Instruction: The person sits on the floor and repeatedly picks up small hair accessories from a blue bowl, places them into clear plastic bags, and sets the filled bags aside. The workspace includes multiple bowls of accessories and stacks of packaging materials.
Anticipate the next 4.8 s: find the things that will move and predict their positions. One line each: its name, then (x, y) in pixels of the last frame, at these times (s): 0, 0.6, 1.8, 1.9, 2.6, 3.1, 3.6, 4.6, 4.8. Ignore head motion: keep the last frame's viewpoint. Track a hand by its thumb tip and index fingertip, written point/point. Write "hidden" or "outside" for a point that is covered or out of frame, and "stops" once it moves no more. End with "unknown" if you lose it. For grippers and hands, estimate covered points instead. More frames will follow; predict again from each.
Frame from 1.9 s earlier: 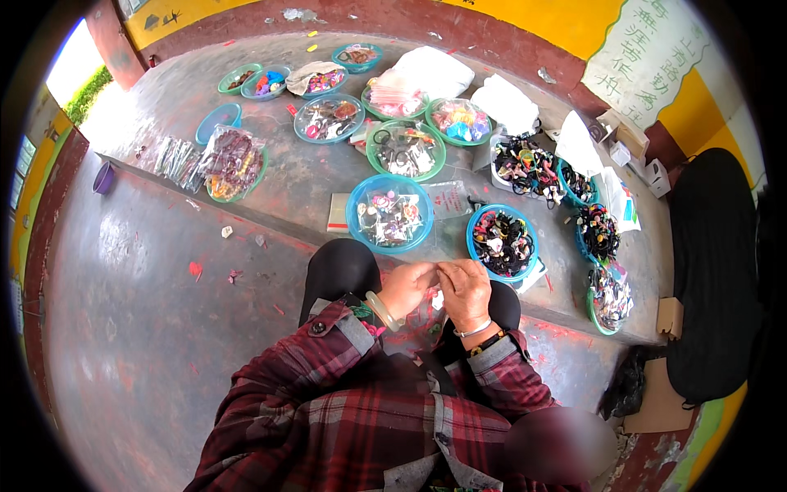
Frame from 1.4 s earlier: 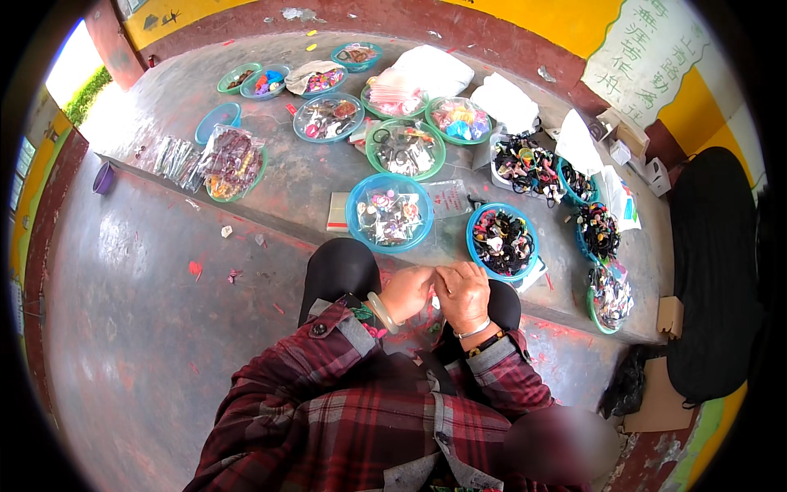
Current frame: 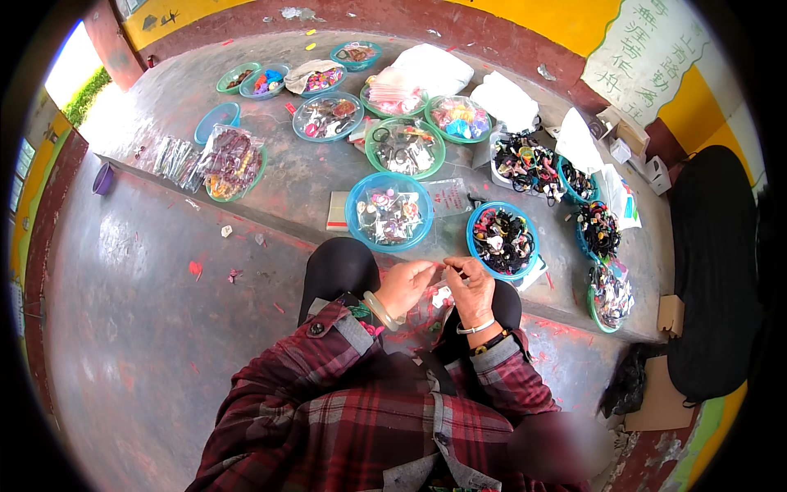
clear plastic bag with hair tie: (432, 288) (432, 294) (432, 294) (432, 294) (434, 292) (415, 259) (406, 250) (415, 262) (419, 266)
left hand: (432, 270)/(436, 268) (427, 277)/(433, 270) (429, 275)/(432, 270) (429, 276)/(432, 269) (432, 280)/(437, 272) (408, 245)/(418, 245) (396, 236)/(405, 235) (404, 243)/(413, 243) (407, 246)/(416, 247)
right hand: (450, 271)/(448, 263) (440, 276)/(441, 268) (440, 275)/(442, 271) (440, 276)/(442, 271) (446, 275)/(448, 273) (472, 261)/(470, 260) (443, 284)/(445, 281) (529, 369)/(526, 370) (536, 365)/(533, 363)

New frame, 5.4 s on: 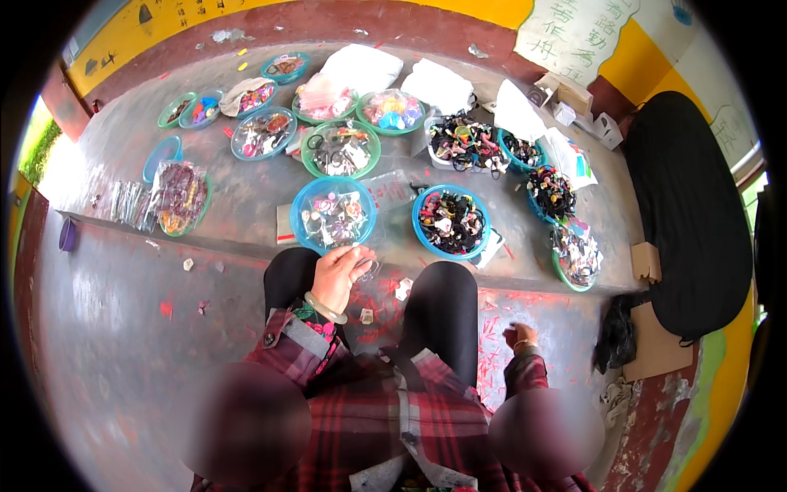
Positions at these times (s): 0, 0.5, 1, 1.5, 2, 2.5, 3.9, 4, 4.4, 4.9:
clear plastic bag with hair tie: (368, 267) (378, 271) (386, 285) (388, 294) (387, 302) (389, 302) stops
left hand: (353, 250)/(364, 250) (365, 256)/(378, 257) (367, 264)/(378, 262) (377, 272)/(385, 267) (375, 272)/(387, 268) (370, 267)/(384, 268) (376, 272)/(384, 272) (374, 270)/(384, 271) (378, 273)/(385, 274) (380, 276)/(385, 277)
right hand: (514, 312)/(508, 313) (464, 261)/(462, 245) (395, 272)/(395, 269) (397, 272)/(397, 266) (404, 276)/(397, 271) (404, 278)/(396, 275) (397, 273)/(396, 273) stops

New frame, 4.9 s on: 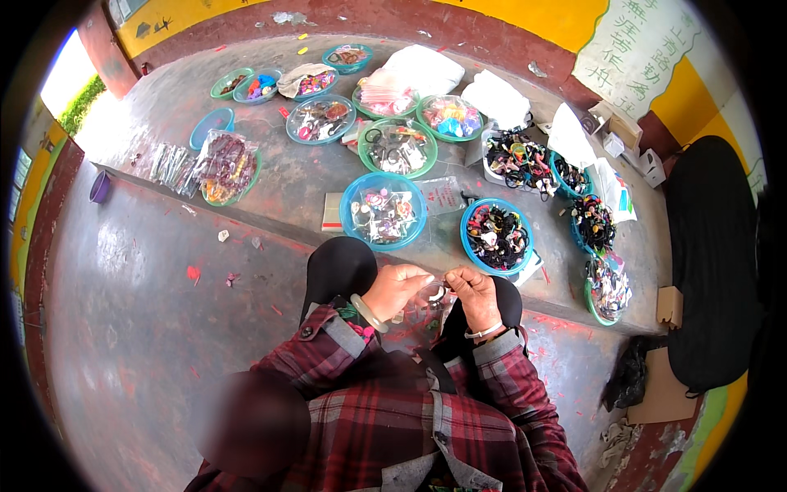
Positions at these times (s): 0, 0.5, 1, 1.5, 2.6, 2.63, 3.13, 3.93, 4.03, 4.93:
clear plastic bag with hair tie: (432, 301) (430, 301) (429, 301) (400, 242) (384, 214) (384, 214) hidden hidden hidden hidden
stack of clear bags with red strip: (332, 213) (332, 213) (332, 213) (332, 213) (332, 213) (332, 213) (332, 213) (335, 215) (336, 215) (318, 192)
left hand: (428, 279)/(432, 281) (428, 282)/(432, 281) (427, 279)/(428, 281) (386, 223)/(392, 226) (352, 195)/(355, 190) (350, 193)/(352, 186) (336, 203)/(341, 208) (331, 228)/(317, 232) (333, 227)/(318, 229) (321, 202)/(320, 197)
right hand: (450, 278)/(444, 282) (442, 282)/(442, 283) (451, 277)/(448, 281) (468, 264)/(461, 275) (446, 267)/(441, 277) (446, 267)/(441, 277) (440, 273)/(435, 279) (432, 278)/(431, 288) (431, 277)/(430, 288) (430, 275)/(426, 284)

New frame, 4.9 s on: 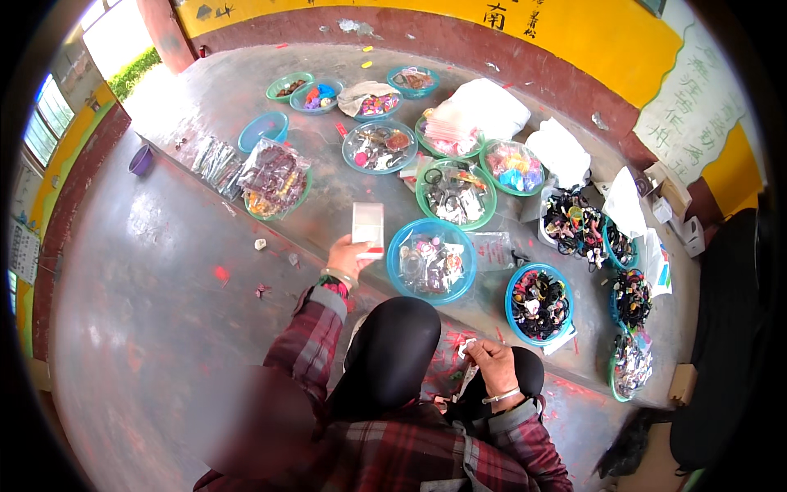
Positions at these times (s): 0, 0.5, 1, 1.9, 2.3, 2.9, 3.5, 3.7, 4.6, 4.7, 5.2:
stack of clear bags with red strip: (368, 230) (489, 336) (469, 353) (468, 365) (467, 364) (468, 367) (467, 366) (469, 365) (469, 358) (469, 359) (445, 325)
left hand: (370, 244)/(370, 236) (475, 349)/(480, 335) (472, 347)/(478, 341) (473, 356)/(479, 354) (474, 357)/(481, 353) (478, 361)/(482, 359) (476, 361)/(481, 358) (475, 359)/(480, 356) (471, 374)/(485, 350) (467, 373)/(482, 352) (444, 341)/(456, 315)
right hand: (470, 344)/(464, 351) (509, 326)/(504, 319) (492, 334)/(503, 315) (492, 341)/(497, 332) (491, 341)/(497, 331) (490, 339)/(491, 339) (493, 340)/(494, 336) (496, 341)/(500, 332) (495, 340)/(498, 338) (497, 339)/(498, 337) (542, 330)/(537, 334)

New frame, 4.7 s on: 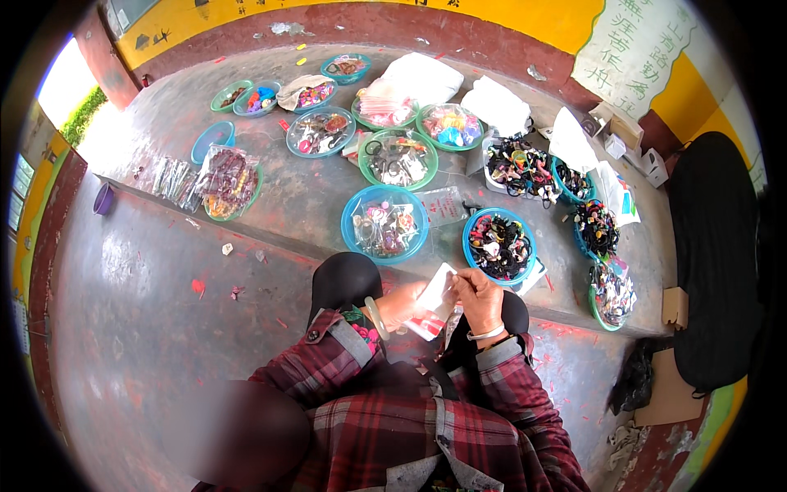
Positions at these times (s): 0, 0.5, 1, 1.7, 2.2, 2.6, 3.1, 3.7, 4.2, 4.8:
stack of clear bags with red strip: (434, 303) (399, 270) (321, 243) (332, 224) stops
empty clear plastic bag: hidden (486, 279) (470, 280) (456, 259) (448, 279) (445, 270) (439, 277) (440, 272) (446, 270) (447, 269)
left hand: (436, 318)/(446, 295) (401, 284)/(409, 260) (320, 248)/(315, 242) (374, 235)/(379, 222) (437, 286)/(444, 275) (424, 274)/(426, 278) (431, 280)/(430, 283) (435, 281)/(431, 285) (440, 284)/(430, 287) (439, 281)/(438, 286)
right hand: (458, 280)/(459, 278) (499, 261)/(495, 266) (482, 264)/(480, 267) (473, 262)/(470, 267) (466, 271)/(455, 277) (446, 286)/(438, 286) (450, 283)/(446, 284) (446, 288)/(444, 288) (446, 288)/(448, 289) (448, 291)/(451, 288)

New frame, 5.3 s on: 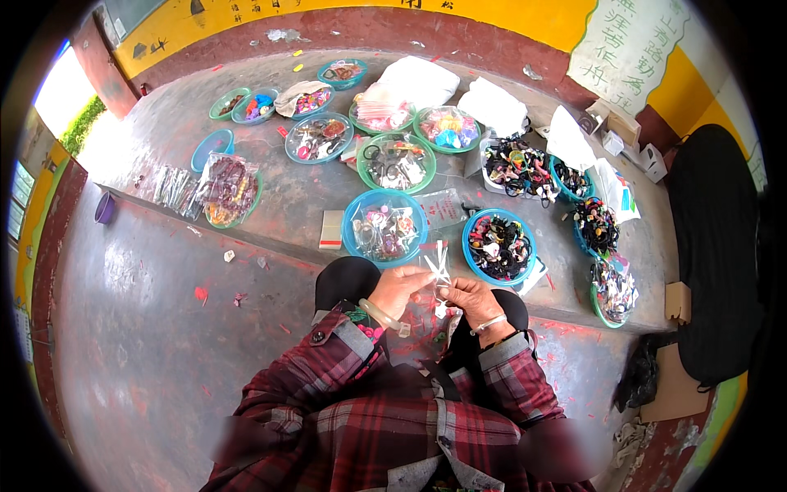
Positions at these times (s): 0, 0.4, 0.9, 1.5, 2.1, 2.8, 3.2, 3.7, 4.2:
empty clear plastic bag: (439, 267) (438, 267) (444, 271) (433, 273) (436, 290) (439, 291) (436, 293) (435, 298) (436, 300)
left hand: (431, 274)/(436, 277) (433, 277)/(434, 279) (437, 281)/(436, 281) (425, 271)/(431, 272) (430, 276)/(437, 276) (436, 285)/(445, 281) (433, 281)/(439, 280) (433, 297)/(435, 287) (432, 296)/(433, 291)
right hand: (444, 290)/(442, 292) (441, 292)/(440, 293) (452, 286)/(458, 284) (443, 290)/(457, 275) (447, 291)/(442, 290) (443, 295)/(440, 293) (462, 287)/(466, 274) (445, 296)/(444, 285) (443, 297)/(443, 292)

